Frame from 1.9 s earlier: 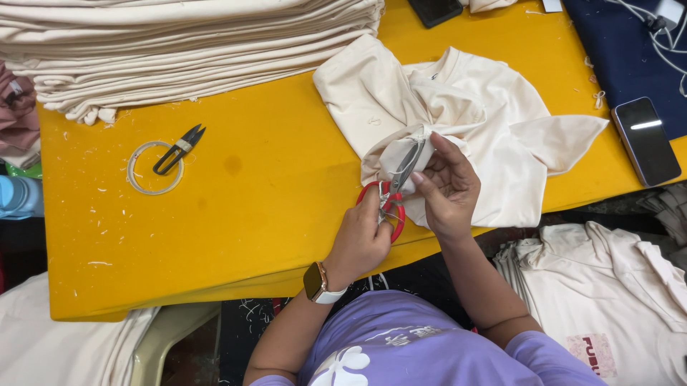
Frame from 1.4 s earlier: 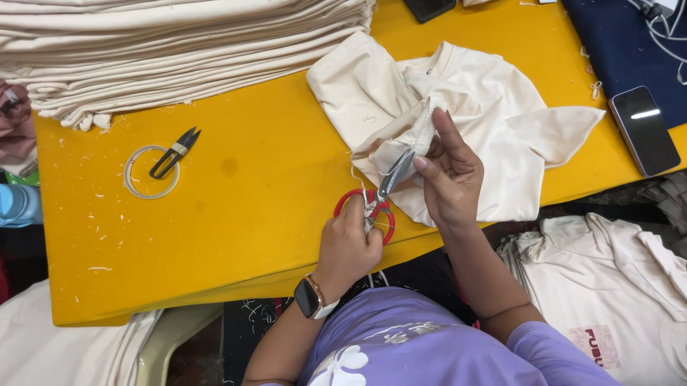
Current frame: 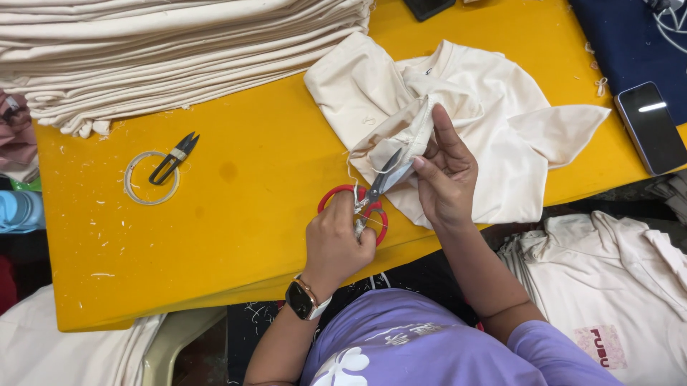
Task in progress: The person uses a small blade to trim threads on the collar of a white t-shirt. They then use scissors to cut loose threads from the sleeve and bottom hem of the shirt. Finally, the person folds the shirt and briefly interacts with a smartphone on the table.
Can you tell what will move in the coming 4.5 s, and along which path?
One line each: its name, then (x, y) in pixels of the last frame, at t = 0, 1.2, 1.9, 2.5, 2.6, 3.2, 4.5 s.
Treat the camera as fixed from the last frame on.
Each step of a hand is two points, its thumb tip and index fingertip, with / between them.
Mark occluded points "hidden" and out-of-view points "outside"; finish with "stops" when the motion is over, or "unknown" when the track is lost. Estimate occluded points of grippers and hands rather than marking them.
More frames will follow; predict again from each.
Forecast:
red-handled scissors: (367, 200) (381, 192) (375, 196) (376, 200) stops
left hand: (359, 232)/(355, 200) (373, 222)/(374, 195) (363, 227)/(369, 200) (367, 231)/(371, 206) (369, 232)/(373, 206) stops
right hand: (412, 162)/(441, 112) (408, 167)/(433, 125) (405, 169)/(417, 125) (404, 173)/(425, 121) (403, 175)/(424, 122) (407, 174)/(424, 135) (405, 173)/(420, 135)

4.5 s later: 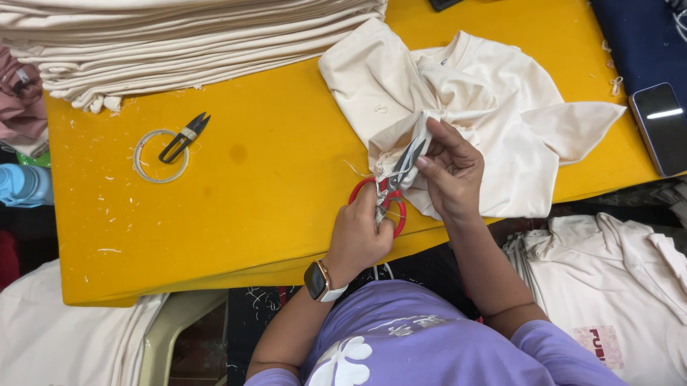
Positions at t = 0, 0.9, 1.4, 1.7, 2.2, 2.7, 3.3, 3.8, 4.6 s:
red-handled scissors: (389, 190) (348, 172) (356, 151) (340, 156) (372, 173) (335, 161) (339, 184) (355, 173) (207, 190)
cream t-shirt with pink logo: (459, 120) (461, 121) (456, 121) (457, 122) (457, 122) (459, 122) (457, 121) (460, 120) (473, 128)
left hand: (380, 221)/(381, 193) (378, 183)/(360, 155) (372, 165)/(361, 144) (372, 169)/(356, 152) (373, 182)/(371, 169) (368, 172)/(351, 157) (322, 205)/(331, 183) (364, 191)/(357, 173) (208, 206)/(200, 206)
right hand: (416, 161)/(434, 123) (421, 154)/(448, 97) (392, 184)/(390, 175) (389, 181)/(390, 148) (388, 179)/(389, 141) (391, 177)/(394, 136) (393, 171)/(401, 126) (413, 183)/(425, 114) (410, 185)/(389, 190)

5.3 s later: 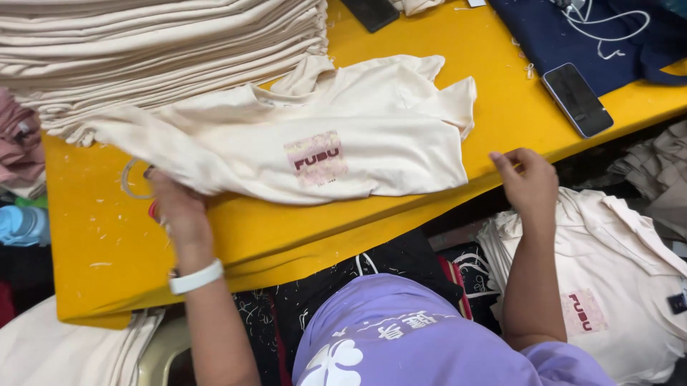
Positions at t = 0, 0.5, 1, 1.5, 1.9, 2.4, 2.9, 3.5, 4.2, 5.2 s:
cream t-shirt with pink logo: (311, 134) (322, 126) (335, 116) (347, 127) (342, 120) (346, 127) (347, 120) (343, 117) stops
smartphone with lilac edge: (577, 100) (577, 100) (577, 100) (577, 100) (577, 100) (577, 100) (577, 100) (577, 100) (577, 100) (572, 84)

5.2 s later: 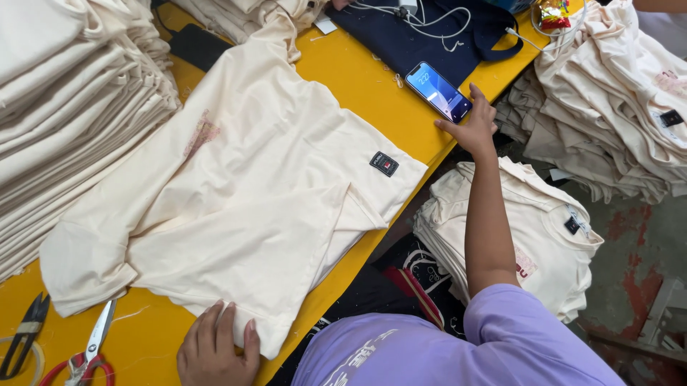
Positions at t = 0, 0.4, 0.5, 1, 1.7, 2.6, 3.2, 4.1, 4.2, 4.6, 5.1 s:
right hand: (437, 121)/(469, 86) (443, 118)/(465, 83) (443, 117)/(464, 83) (443, 111)/(473, 74) (467, 110)/(459, 86) (450, 67)/(458, 93) (457, 80)/(460, 90) (465, 75)/(462, 93) (462, 81)/(462, 93) (447, 82)/(456, 94) (469, 102)/(468, 91)

